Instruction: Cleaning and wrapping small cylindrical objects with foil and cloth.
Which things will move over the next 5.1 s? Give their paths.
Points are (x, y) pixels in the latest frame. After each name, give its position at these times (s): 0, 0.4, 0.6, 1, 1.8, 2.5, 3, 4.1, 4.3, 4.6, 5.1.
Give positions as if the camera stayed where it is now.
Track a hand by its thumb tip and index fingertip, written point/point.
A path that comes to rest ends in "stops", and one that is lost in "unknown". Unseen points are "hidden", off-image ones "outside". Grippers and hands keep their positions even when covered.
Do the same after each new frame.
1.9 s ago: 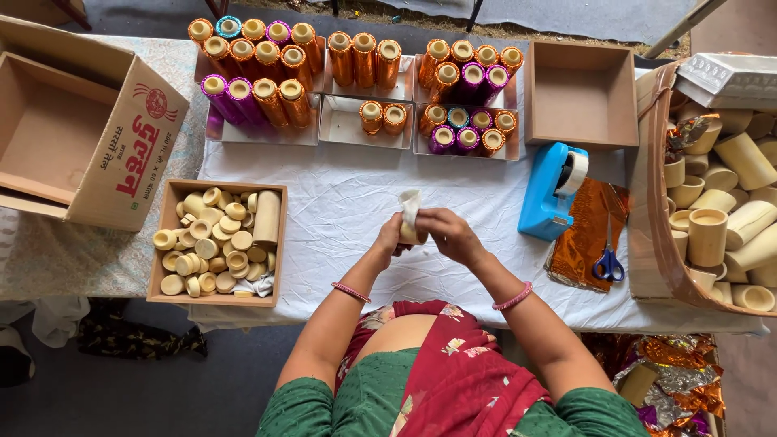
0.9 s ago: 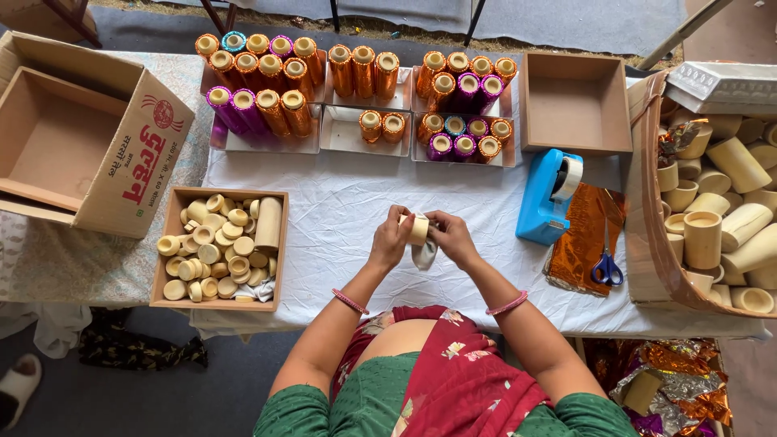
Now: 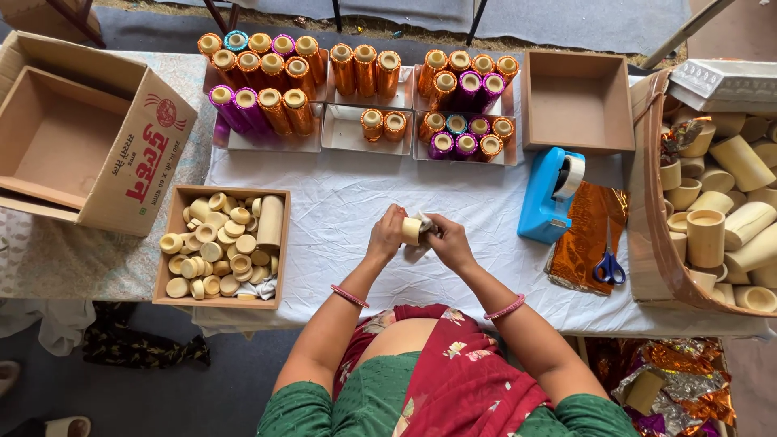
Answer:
small wooden cylinder: (412, 229) (406, 233) (412, 226) (402, 227) (423, 215) (426, 215) (428, 218) (415, 225) stops
small white cloth: (420, 243) (411, 221) (418, 250) (419, 218) (431, 234) (424, 200) (437, 231) (433, 233) (428, 225) stops
left hand: (399, 209)/(404, 218) (398, 213)/(402, 219) (400, 211)/(400, 212) (391, 203)/(402, 218) (420, 224)/(413, 221) (434, 228)/(423, 207) (431, 224)/(421, 210) (422, 240)/(417, 214) stops
right hand: (427, 232)/(420, 213) (424, 235)/(415, 220) (420, 229)/(417, 224) (422, 244)/(413, 228) (434, 200)/(417, 212) (441, 202)/(428, 205) (444, 200)/(433, 208) (440, 219)/(436, 216) (431, 226)/(430, 218) (422, 234)/(417, 215) (426, 232)/(421, 222)

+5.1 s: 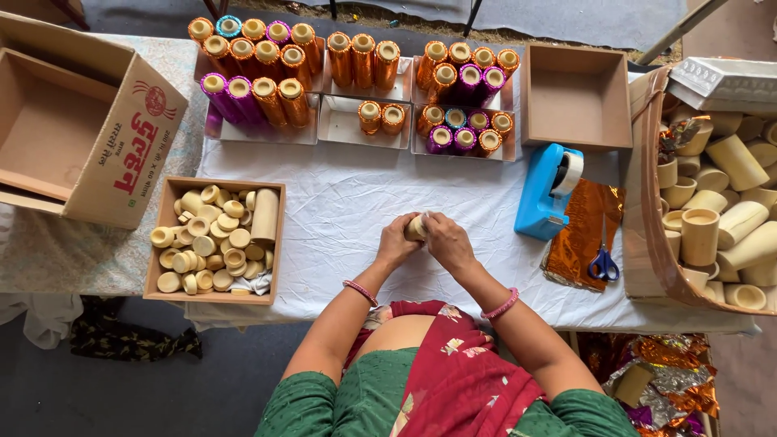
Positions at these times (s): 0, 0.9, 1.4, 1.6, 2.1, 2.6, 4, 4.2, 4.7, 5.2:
left hand: (422, 241)/(417, 216) (418, 234)/(415, 207) (417, 230)/(417, 206) (415, 231)/(417, 208) (417, 234)/(419, 211) (417, 232)/(419, 209) (416, 232)/(418, 211) (415, 237)/(420, 211) (415, 227)/(414, 214) (415, 228)/(413, 203)

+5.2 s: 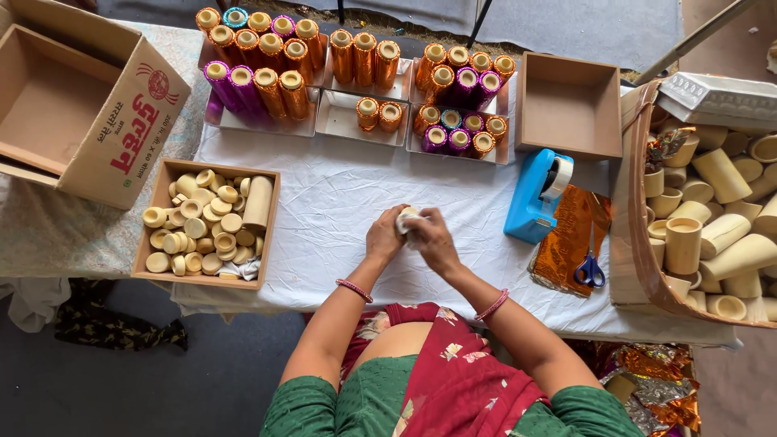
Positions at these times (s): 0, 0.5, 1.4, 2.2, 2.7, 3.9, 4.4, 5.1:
small wooden cylinder: (403, 225) (404, 221) (391, 218) (399, 221) (397, 218) (398, 211) stops
small white cloth: (409, 218) (414, 215) (400, 216) (404, 212) (405, 211) (408, 207) (401, 201) (409, 212)

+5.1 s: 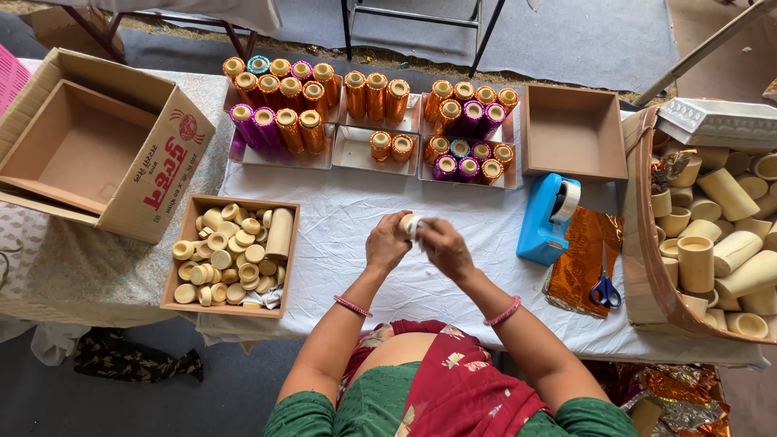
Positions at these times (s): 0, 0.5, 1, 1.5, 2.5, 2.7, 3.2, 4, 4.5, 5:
small white cloth: (418, 228) (416, 221) (409, 225) (416, 217) (405, 226) (396, 239) (398, 236) (400, 235) (410, 227) (417, 221)
left hand: (414, 237)/(412, 213) (407, 240)/(408, 216) (413, 242)/(411, 218) (409, 221)/(408, 206) (391, 213)/(403, 216) (393, 213)/(404, 215) (398, 214)/(407, 221) stops
right hand: (421, 235)/(419, 226) (418, 236)/(416, 225) (414, 238)/(413, 229) (426, 230)/(421, 215) (409, 242)/(402, 233) (405, 245)/(399, 239) (410, 240)/(405, 231) (412, 241)/(407, 230) (415, 236)/(410, 225) (408, 240)/(405, 231)

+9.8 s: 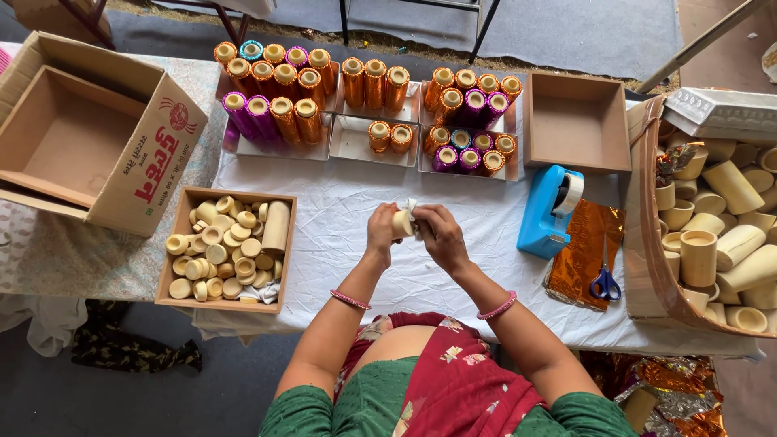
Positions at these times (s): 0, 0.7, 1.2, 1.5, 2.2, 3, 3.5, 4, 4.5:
small wooden cylinder: (402, 223) (416, 231) (415, 233) (410, 217) (400, 215) (397, 217) (401, 218) (399, 223) (408, 222)
small white cloth: (414, 215) (419, 220) (420, 233) (421, 240) (415, 220) (413, 223) (407, 210) (406, 220) (419, 209)
right hand: (417, 228)/(414, 217) (419, 216)/(416, 213) (415, 219)/(414, 218) (422, 216)/(408, 229) (422, 225)/(417, 213) (419, 230)/(415, 218) (411, 228)/(406, 214) (408, 235)/(406, 223) (421, 212)/(411, 213)

